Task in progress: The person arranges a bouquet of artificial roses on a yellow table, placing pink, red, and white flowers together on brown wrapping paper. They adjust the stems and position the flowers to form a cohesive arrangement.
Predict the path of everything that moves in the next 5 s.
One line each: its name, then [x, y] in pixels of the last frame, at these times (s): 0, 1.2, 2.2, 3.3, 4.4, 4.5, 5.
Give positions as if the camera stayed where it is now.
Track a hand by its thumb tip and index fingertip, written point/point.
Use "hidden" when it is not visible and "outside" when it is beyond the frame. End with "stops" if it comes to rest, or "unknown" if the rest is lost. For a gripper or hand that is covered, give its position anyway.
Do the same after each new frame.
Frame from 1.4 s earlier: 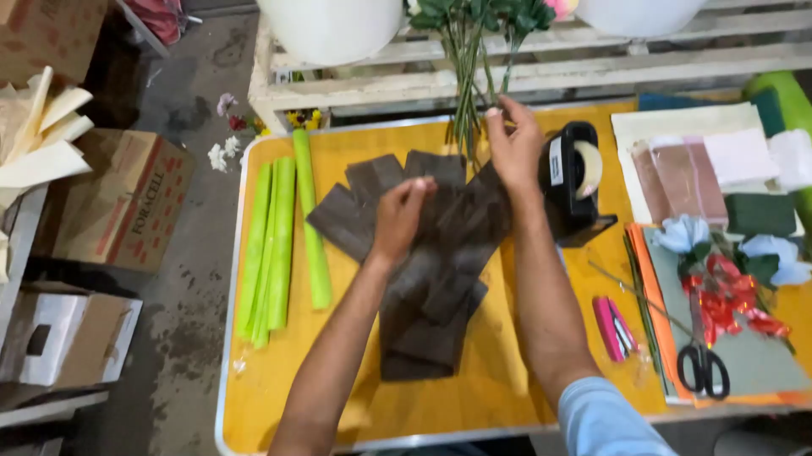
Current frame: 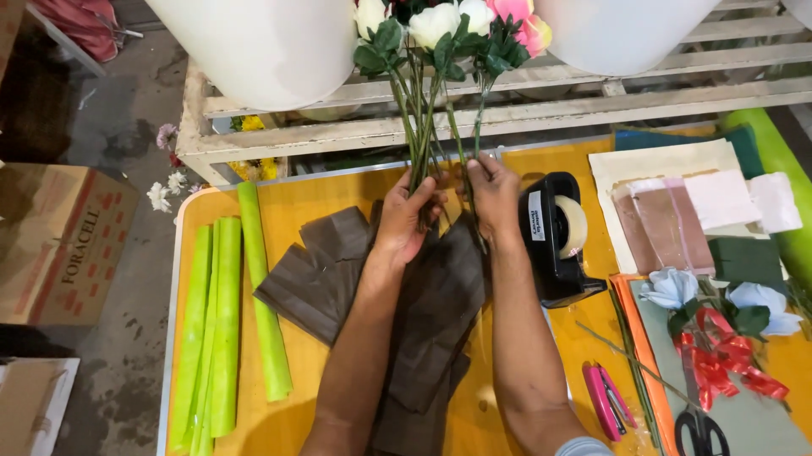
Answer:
pink artificial rose bunch: [502, 53] [516, 58] [534, 7] [622, 246] [372, 280] [365, 282] [363, 285]
left hand: [432, 179]/[430, 167] [410, 184]/[406, 181] [449, 168]/[468, 186] [403, 171]/[415, 178] [392, 381]/[383, 340] [392, 379]/[383, 340] [386, 373]/[375, 337]
right hand: [474, 162]/[472, 151] [491, 156]/[488, 146] [497, 175]/[494, 154] [537, 394]/[537, 373] [400, 395]/[402, 380] [398, 398]/[403, 376] [396, 392]/[396, 382]

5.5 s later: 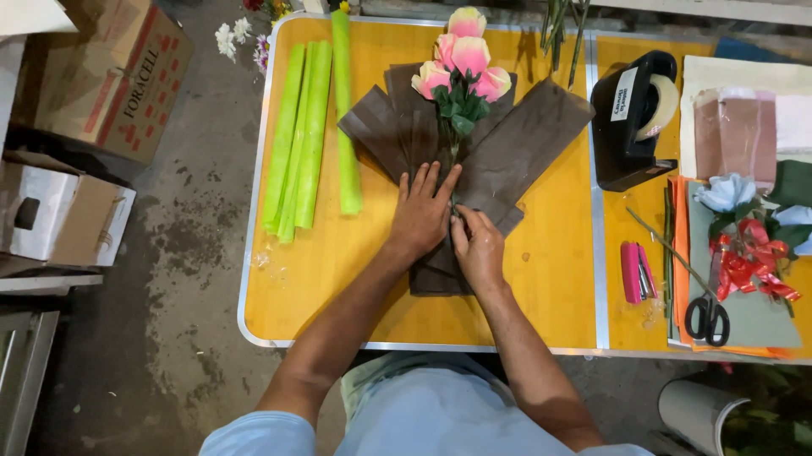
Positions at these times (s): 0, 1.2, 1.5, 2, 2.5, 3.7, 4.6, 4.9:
pink artificial rose bunch: [461, 106] [461, 112] [509, 87] [463, 114] [463, 114] [442, 109] [446, 94] [472, 92]
left hand: [447, 205]/[459, 165] [448, 182]/[452, 171] [449, 183]/[449, 170] [447, 175]/[451, 171] [460, 179]/[452, 171] [437, 158]/[445, 160] [446, 160]/[455, 143] [457, 169]/[458, 144]
right hand: [454, 219]/[456, 208] [451, 220]/[459, 206] [483, 205]/[483, 196] [452, 218]/[449, 213] [449, 218]/[445, 211] [444, 221]/[450, 206] stops

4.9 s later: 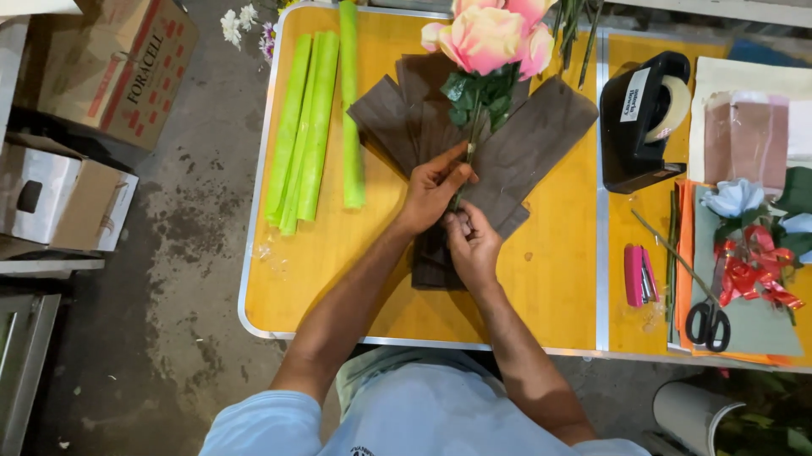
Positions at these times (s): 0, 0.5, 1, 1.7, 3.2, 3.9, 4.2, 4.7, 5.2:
pink artificial rose bunch: [483, 89] [480, 86] [478, 108] [468, 105] [473, 96] stops
left hand: [466, 168]/[468, 142] [470, 169]/[472, 141] [463, 181]/[471, 157] [455, 206]/[460, 186] [462, 203]/[472, 178] [465, 221]/[473, 190] [469, 223]/[476, 190] [472, 223]/[479, 191] [467, 215]/[468, 190]
right hand: [455, 217]/[459, 202] [454, 217]/[460, 203] [460, 217]/[470, 194] [460, 216]/[469, 191] [472, 199]/[483, 175] [485, 184]/[498, 157] [487, 179]/[507, 147] [526, 153]/[541, 125] [471, 204]/[466, 180]

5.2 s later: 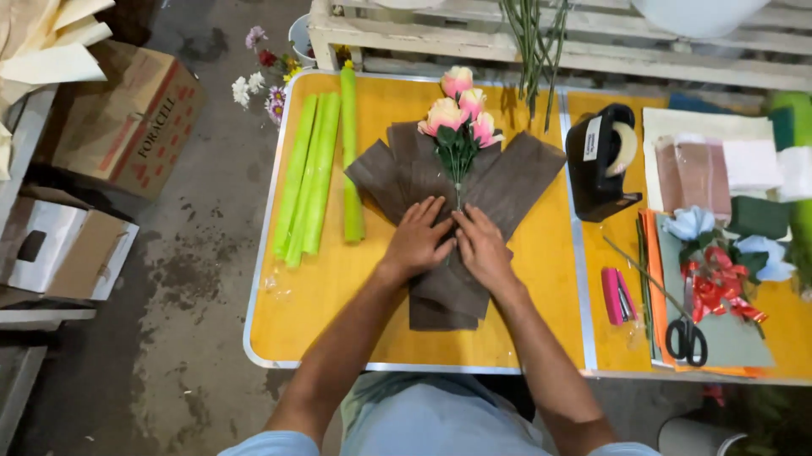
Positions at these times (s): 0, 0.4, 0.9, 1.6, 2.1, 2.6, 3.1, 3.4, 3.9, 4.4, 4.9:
white artificial rose: hidden hidden hidden [555, 35] [555, 35] [555, 35] [555, 35] [555, 35] [556, 32] [576, 70] [584, 46]
left hand: [455, 243]/[455, 221] [455, 237]/[456, 206] [448, 216]/[451, 202] [465, 183]/[457, 156] [466, 196]/[452, 163] [455, 219]/[459, 196] [454, 218]/[456, 194] stops
right hand: [458, 233]/[453, 212] [458, 234]/[460, 215] [452, 237]/[460, 223] [451, 245]/[460, 233] [450, 247]/[460, 228] [449, 243]/[456, 227] [548, 75]/[548, 78] [519, 46]/[539, 39] [524, 40]/[531, 62] [577, 38]/[571, 27] [583, 31]/[579, 33]

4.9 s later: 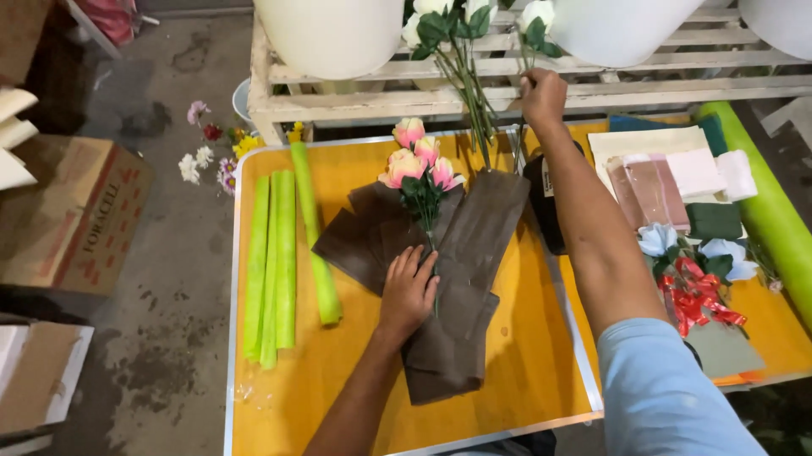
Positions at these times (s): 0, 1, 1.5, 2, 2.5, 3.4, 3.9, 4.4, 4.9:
red artificial rose: [523, 44] [521, 40] [537, 23] [461, 226] [429, 279] [416, 290] [419, 292] [433, 310] [431, 306]
white artificial rose: [528, 89] [533, 89] [528, 125] stops
left hand: [436, 278]/[435, 253] [441, 278]/[439, 254] [439, 278]/[438, 254] [438, 283]/[435, 258] [411, 269]/[395, 248] [404, 266]/[400, 252] [408, 270]/[408, 254] [420, 278]/[423, 270] [419, 280]/[421, 271]
right hand: [525, 78]/[521, 79] [536, 99]/[531, 94] [544, 58]/[542, 49] [477, 293]/[479, 277] [463, 356]/[461, 336] [455, 362]/[448, 347] [455, 363]/[449, 350] [455, 340]/[451, 328] [435, 276]/[431, 266]

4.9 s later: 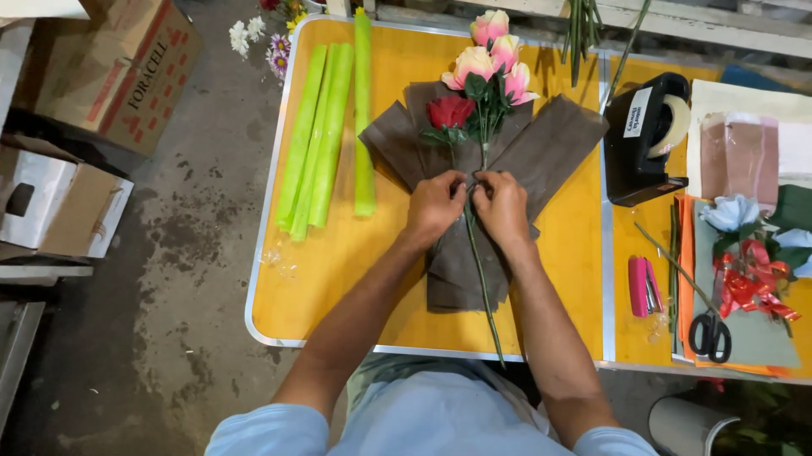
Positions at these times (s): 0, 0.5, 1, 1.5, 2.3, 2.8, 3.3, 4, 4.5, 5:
pink artificial rose bunch: [487, 101] [501, 150] [474, 178] [474, 185] [472, 182] [467, 188] [473, 162] stops
red artificial rose: [467, 215] [459, 214] [446, 220] [443, 220] [437, 209] [431, 213] stops
left hand: [462, 185]/[465, 179] [453, 179]/[459, 171] [441, 178]/[445, 177] [441, 179]/[445, 173] [445, 180]/[443, 168] [451, 215]/[433, 169] stops
right hand: [478, 188]/[476, 177] [489, 253]/[488, 239] [471, 281]/[470, 267] [469, 279]/[472, 265] [463, 244]/[463, 230] [461, 251]/[458, 240] [466, 218]/[462, 210] stops

